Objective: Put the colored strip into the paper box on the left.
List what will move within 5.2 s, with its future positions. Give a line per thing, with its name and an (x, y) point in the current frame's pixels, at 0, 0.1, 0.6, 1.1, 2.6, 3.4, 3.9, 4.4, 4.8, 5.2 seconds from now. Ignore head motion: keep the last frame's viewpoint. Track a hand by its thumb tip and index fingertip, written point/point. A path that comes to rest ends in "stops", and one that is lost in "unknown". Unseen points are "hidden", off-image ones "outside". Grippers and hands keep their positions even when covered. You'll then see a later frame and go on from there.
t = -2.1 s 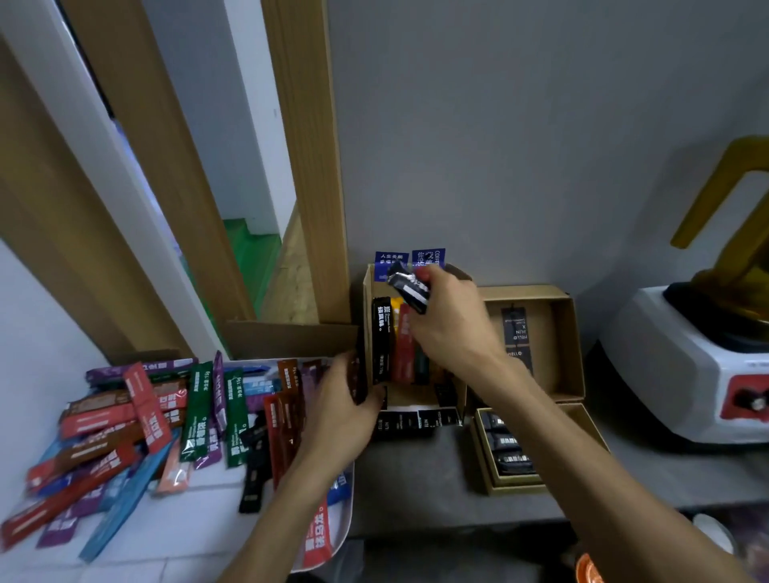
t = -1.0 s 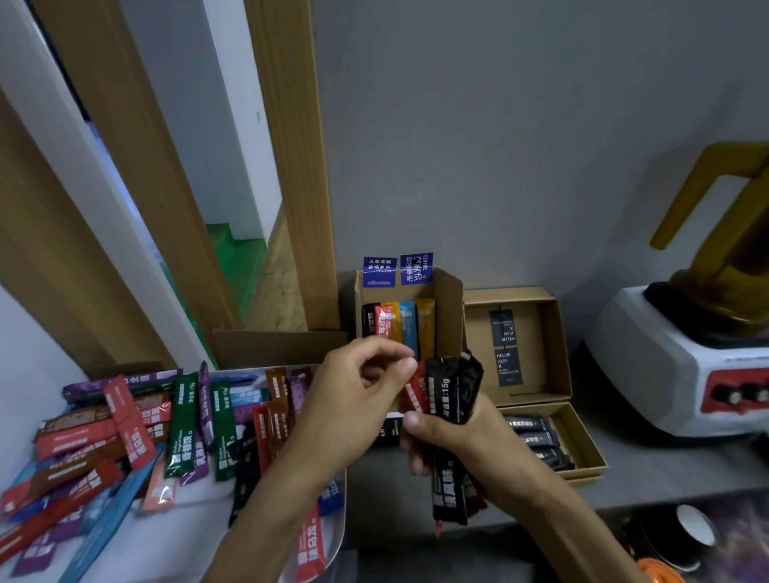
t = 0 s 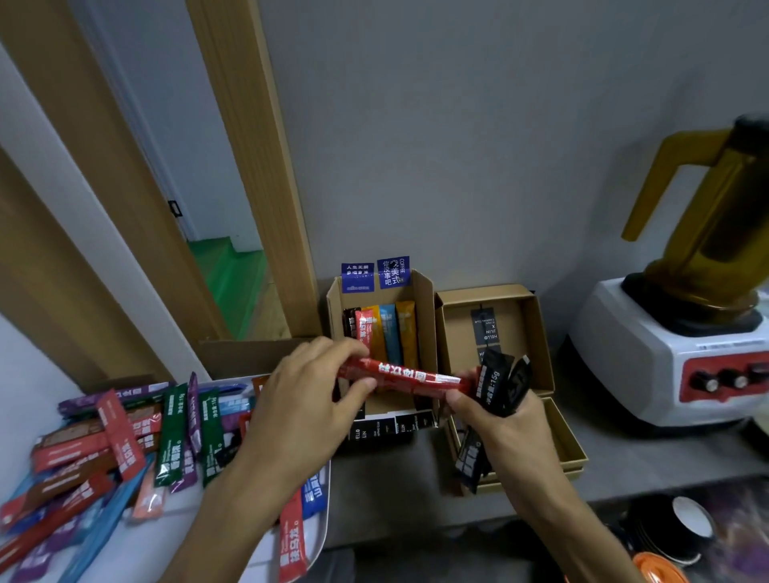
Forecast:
bunch of black and red sachets: (493, 411) (498, 407) (501, 397) (511, 430) (484, 395) (502, 445) (508, 449) (526, 406) hidden hidden
red sachet: (405, 376) (407, 384) (422, 394) (405, 331) (409, 342) stops
black sachet: hidden hidden hidden hidden (471, 408) (403, 347) (391, 333) (391, 341) stops
pink-red sachet: hidden hidden hidden hidden hidden (488, 462) (492, 460) (489, 404) (463, 398) (419, 386)
black sachet: hidden hidden hidden hidden hidden hidden hidden hidden (537, 407) (503, 432)
left hand: (377, 378)/(378, 358) (391, 388)/(387, 377) (420, 423)/(414, 388) (408, 353)/(400, 328) (462, 453)/(458, 449) (401, 332)/(383, 285) (394, 373)/(388, 315) (453, 424)/(458, 421) (410, 413)/(422, 425) (395, 362)/(384, 343)
right hand: (450, 397)/(459, 376) (457, 397)/(460, 379) (472, 375)/(463, 362) (481, 398)/(474, 393) (463, 368)/(459, 386) (466, 398)/(462, 407) (481, 393)/(480, 416) (535, 356)/(493, 352) (506, 369)/(484, 390) (456, 410)/(457, 408)

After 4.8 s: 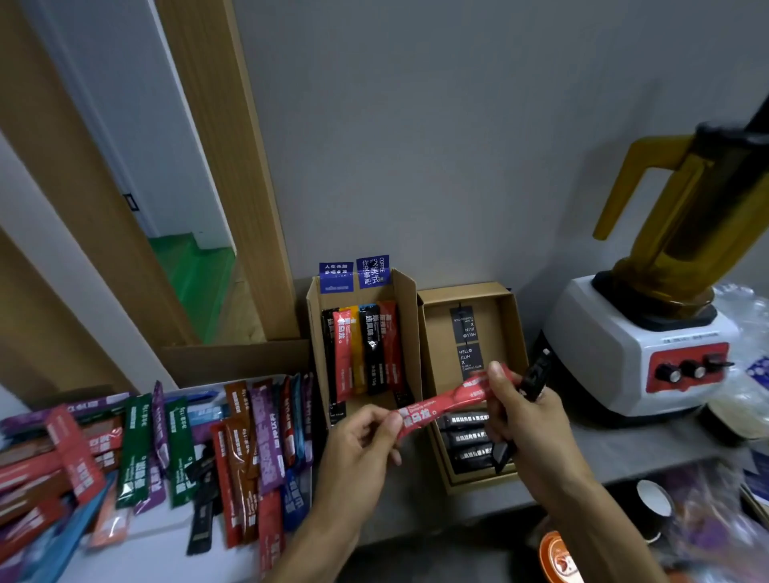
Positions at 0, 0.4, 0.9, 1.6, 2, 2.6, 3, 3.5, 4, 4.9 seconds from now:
pink-red sachet: (451, 400) (406, 389) (358, 322) (354, 327) (354, 347) stops
black sachet: (524, 406) (491, 432) (496, 439) (496, 443) (484, 400) (399, 420) (346, 360) (331, 343) (334, 349) (334, 349)
left hand: (395, 416)/(408, 428) (380, 365)/(369, 346) (363, 340)/(364, 299) (363, 380)/(360, 327) (436, 421)/(439, 414) (354, 403)/(354, 387) (310, 350)/(302, 335) (311, 361)/(312, 348) (203, 469)/(201, 466) (197, 502)/(180, 489)
right hand: (490, 368)/(470, 390) (442, 412)/(442, 409) (456, 405)/(450, 410) (462, 406)/(450, 424) (490, 386)/(470, 388) (440, 425)/(437, 422) (349, 377)/(347, 379) (333, 372)/(331, 362) (265, 494)/(262, 499) (236, 422)/(263, 400)

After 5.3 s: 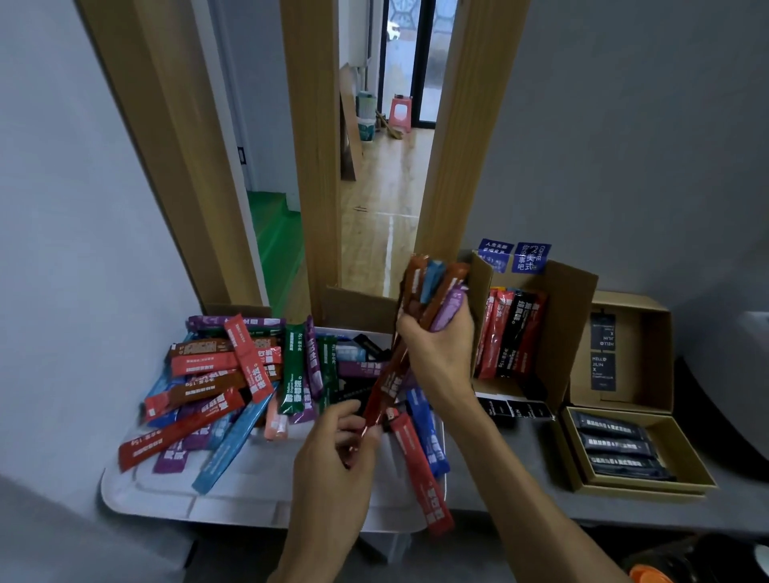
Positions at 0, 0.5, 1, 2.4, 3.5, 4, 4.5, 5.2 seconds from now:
bunch of mixed-color sachets: (418, 331) (549, 372) (689, 383) (695, 421) (704, 438) (679, 450) (675, 462) (708, 446)
brown sachet: hidden (581, 395) (728, 437) outside (755, 329) stops
purple sachet: hidden hidden hidden hidden outside (751, 393) (719, 384) (757, 392)
left hand: (378, 427)/(366, 400) (498, 424)/(505, 396) (566, 462)/(584, 437) (653, 370)/(614, 356) (603, 352)/(602, 351) (609, 345)/(617, 348) (566, 337)/(594, 344) (593, 378)/(602, 371)
right hand: (401, 319)/(418, 293) (521, 353)/(502, 334) (659, 371)/(646, 349) (659, 390)/(662, 386) (665, 423)/(661, 396) (630, 438)/(642, 406) (653, 423)/(609, 415) (667, 420)/(667, 402)

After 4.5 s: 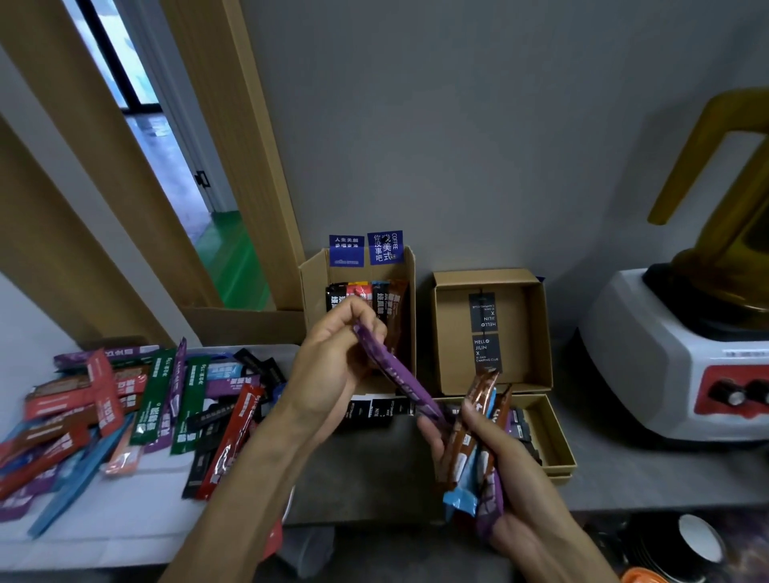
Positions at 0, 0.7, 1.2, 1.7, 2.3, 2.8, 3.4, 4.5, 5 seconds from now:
bunch of mixed-color sachets: (478, 451) (515, 428) (508, 400) (508, 423) (483, 417) (498, 446) (509, 425) (504, 443) (500, 443)
purple sachet: (398, 373) (420, 378) (368, 323) (371, 305) stops
brown sachet: hidden hidden hidden hidden (456, 387) (413, 363) (396, 368) (356, 315) (350, 296)
light blue sachet: hidden hidden hidden hidden hidden (480, 444) (485, 423) (482, 443) (455, 423)
left hand: (368, 329)/(376, 335) (390, 371)/(394, 362) (367, 336)/(374, 334) (364, 361)/(377, 298) (468, 366)/(466, 358) (382, 323)/(389, 318) (408, 383)/(407, 365) (370, 363)/(364, 336) (434, 347)/(442, 355)
right hand: (454, 411)/(435, 405) (468, 406)/(496, 383) (465, 387)/(483, 352) (458, 408)/(493, 381) (437, 421)/(463, 368) (454, 426)/(472, 389) (463, 411)/(488, 374) (469, 417)/(472, 393) (461, 430)/(457, 403)

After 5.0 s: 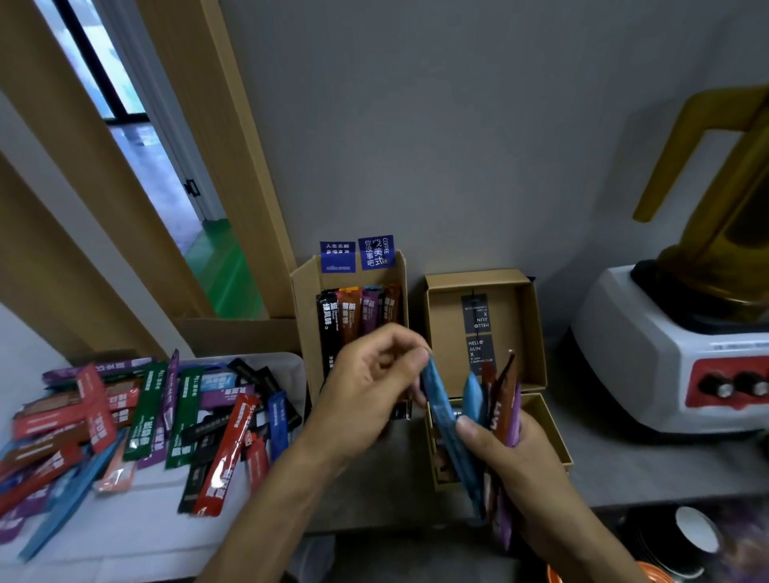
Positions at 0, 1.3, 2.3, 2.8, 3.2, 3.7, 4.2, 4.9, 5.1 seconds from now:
bunch of mixed-color sachets: (495, 445) (522, 441) (507, 451) (497, 449) (519, 424) (515, 423) (514, 441) (486, 442) (497, 450)
light blue sachet: (449, 427) (378, 330) (378, 319) stops
light blue sachet: (472, 409) (492, 429) (441, 392) (407, 382) (416, 381) (359, 351) (342, 326) (337, 331) (337, 331)
red sachet: hidden hidden (483, 440) (475, 437) (498, 409) (497, 414) (499, 433) (471, 430) (453, 410)
left hand: (426, 351)/(434, 359) (375, 350)/(367, 326) (422, 330)/(431, 336) (398, 328)/(403, 333) (387, 349)/(388, 336) (369, 352)/(362, 359) (367, 361)/(344, 333) (459, 370)/(458, 362) (426, 343)/(439, 355)
right hand: (456, 433)/(452, 406) (475, 432)/(484, 399) (466, 423)/(461, 406) (445, 432)/(454, 415) (463, 413)/(480, 391) (467, 412)/(471, 393) (465, 428)/(473, 415) (458, 426)/(448, 407) (458, 422)/(440, 417)

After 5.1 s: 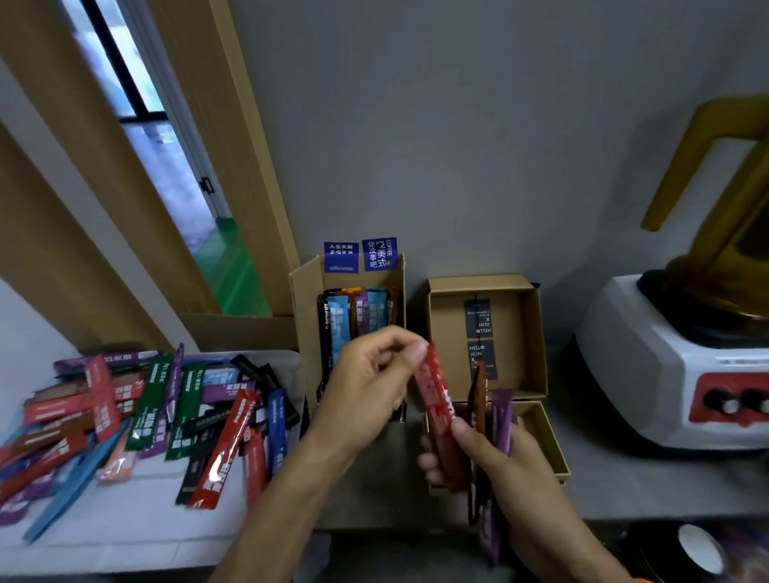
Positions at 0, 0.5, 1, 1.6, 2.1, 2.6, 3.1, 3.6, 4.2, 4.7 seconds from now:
bunch of mixed-color sachets: (490, 457) (503, 453) (507, 444) (519, 453) (492, 450) hidden hidden hidden hidden hidden
red sachet: (441, 415) (429, 396) (428, 423) (356, 326) stops
brown sachet: hidden hidden hidden hidden (475, 424) (438, 393) (380, 352) (392, 323) (389, 332) (389, 332)
purple sachet: hidden hidden hidden hidden (505, 472) (509, 486) (520, 457) (516, 476) (498, 453) (410, 419)
left hand: (422, 346)/(435, 358) (393, 352)/(397, 338) (396, 426)/(406, 407) (363, 357)/(352, 336) (462, 366)/(461, 345) (421, 359)/(420, 360) (377, 369)/(380, 362) (389, 356)/(379, 323) (393, 367)/(390, 337) (383, 475)/(392, 477)
right hand: (452, 427)/(435, 421) (457, 439)/(459, 413) (458, 438)/(462, 418) (476, 443)/(474, 422) (474, 429)/(459, 412) (468, 442)/(446, 442) (483, 416)/(464, 393) (476, 438)/(460, 429) (502, 399)/(471, 406) (437, 368)/(401, 354)

